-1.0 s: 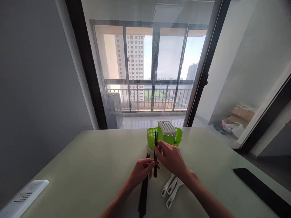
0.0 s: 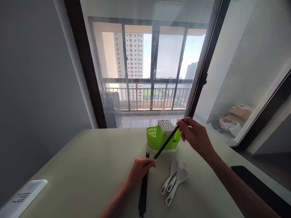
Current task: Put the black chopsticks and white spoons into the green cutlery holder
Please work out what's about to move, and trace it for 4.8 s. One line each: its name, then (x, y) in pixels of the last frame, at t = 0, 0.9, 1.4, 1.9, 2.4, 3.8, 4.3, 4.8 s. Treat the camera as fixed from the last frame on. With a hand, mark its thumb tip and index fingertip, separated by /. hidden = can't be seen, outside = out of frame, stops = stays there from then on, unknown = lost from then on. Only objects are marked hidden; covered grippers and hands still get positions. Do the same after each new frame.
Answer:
pair of black chopsticks: (166, 142) (156, 129) (156, 126) stops
pair of black chopsticks: (145, 186) (145, 186) (145, 186) (145, 186) (149, 181) hidden (150, 182) (151, 182)
left hand: (155, 163)/(156, 166) (146, 153)/(148, 159) (137, 149)/(136, 151) (137, 153)/(136, 154) (140, 155)/(139, 157) stops
right hand: (178, 122)/(178, 127) (154, 114)/(156, 117) (151, 143)/(149, 147) (153, 178)/(147, 177) (151, 178)/(150, 182) unknown

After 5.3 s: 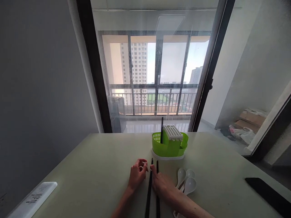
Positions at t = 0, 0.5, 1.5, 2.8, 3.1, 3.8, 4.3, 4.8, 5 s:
pair of black chopsticks: (158, 191) (158, 192) (159, 182) (157, 169) (160, 164) (164, 155) (164, 165) (165, 169) (166, 169)
left hand: (148, 162)/(148, 163) (149, 162)/(148, 162) (154, 164)/(153, 167) (155, 166)/(163, 174) (159, 174)/(164, 181) (160, 175)/(163, 184) (165, 180)/(166, 179) stops
right hand: (156, 182)/(151, 168) (158, 181)/(153, 168) (159, 169)/(156, 164) (156, 162)/(158, 165) (158, 156)/(160, 159) (164, 144)/(169, 132) (161, 153)/(162, 162) (162, 160)/(163, 169) (166, 157)/(166, 164)

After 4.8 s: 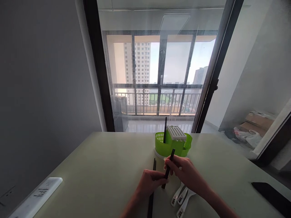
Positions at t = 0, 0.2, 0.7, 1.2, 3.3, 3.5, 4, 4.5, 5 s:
pair of black chopsticks: (168, 169) (169, 169) (178, 151) (168, 127) (165, 130) stops
pair of black chopsticks: (151, 191) (151, 191) (151, 191) (151, 191) hidden (155, 188) (158, 175) (163, 157) (163, 162)
left hand: (169, 181)/(169, 179) (169, 181)/(169, 179) (166, 175)/(166, 177) (157, 164)/(160, 172) (146, 158)/(149, 165) (145, 157)/(150, 164) (147, 158)/(150, 163) (161, 169)/(164, 171) (162, 173)/(165, 174)
right hand: (166, 160)/(167, 168) (170, 157)/(171, 164) (187, 133)/(186, 140) (169, 114)/(171, 121) unknown

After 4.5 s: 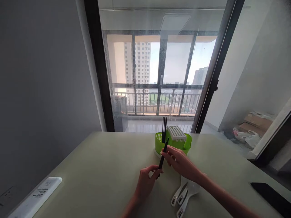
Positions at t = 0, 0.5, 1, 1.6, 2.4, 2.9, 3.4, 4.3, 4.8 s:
pair of black chopsticks: (163, 157) (163, 162) (169, 149) (164, 129) stops
left hand: (161, 169)/(164, 171) (162, 173)/(165, 174) (161, 173)/(164, 174) (160, 174)/(162, 176) stops
right hand: (163, 153)/(164, 158) (162, 159)/(165, 164) (173, 133)/(175, 138) (164, 118)/(166, 123) (162, 119)/(162, 119) (200, 162)/(154, 121) (170, 200)/(160, 122) (188, 170)/(185, 168) (180, 167)/(181, 168)

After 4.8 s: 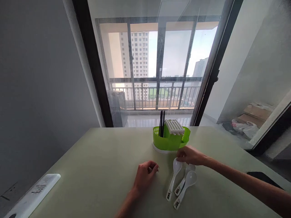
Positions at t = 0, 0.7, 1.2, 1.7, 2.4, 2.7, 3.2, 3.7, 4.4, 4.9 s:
white soup spoon: (174, 176) (162, 128) (162, 131) (165, 137) stops
white soup spoon: (186, 187) (186, 187) (186, 187) (186, 187) (186, 187) (186, 187) (186, 187) (187, 187) (164, 119) (159, 131)
right hand: (177, 160)/(178, 161) (172, 119)/(172, 118) (169, 127)/(166, 126) (171, 136)/(166, 137) (168, 139)/(163, 133) (176, 149)/(169, 146) (191, 170)/(203, 184) (189, 171)/(198, 181) (171, 113)/(174, 114) (160, 129)/(164, 133)

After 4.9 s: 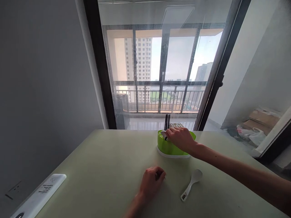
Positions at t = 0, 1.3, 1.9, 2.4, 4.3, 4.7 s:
white soup spoon: (191, 183) (191, 183) (182, 181) (172, 168) (159, 134) (159, 134)
green cutlery holder: (176, 143) (176, 143) (176, 143) (176, 143) (175, 145) (182, 142)
left hand: (164, 173)/(166, 177) (164, 174)/(166, 177) (164, 173)/(166, 177) (168, 172)/(170, 179) (165, 167)/(168, 172) (166, 168)/(169, 172)
right hand: (167, 132)/(170, 136) (202, 178)/(184, 167) (195, 183)/(187, 180) (175, 170)/(169, 161) (160, 125)/(161, 132) (171, 122)/(174, 131)

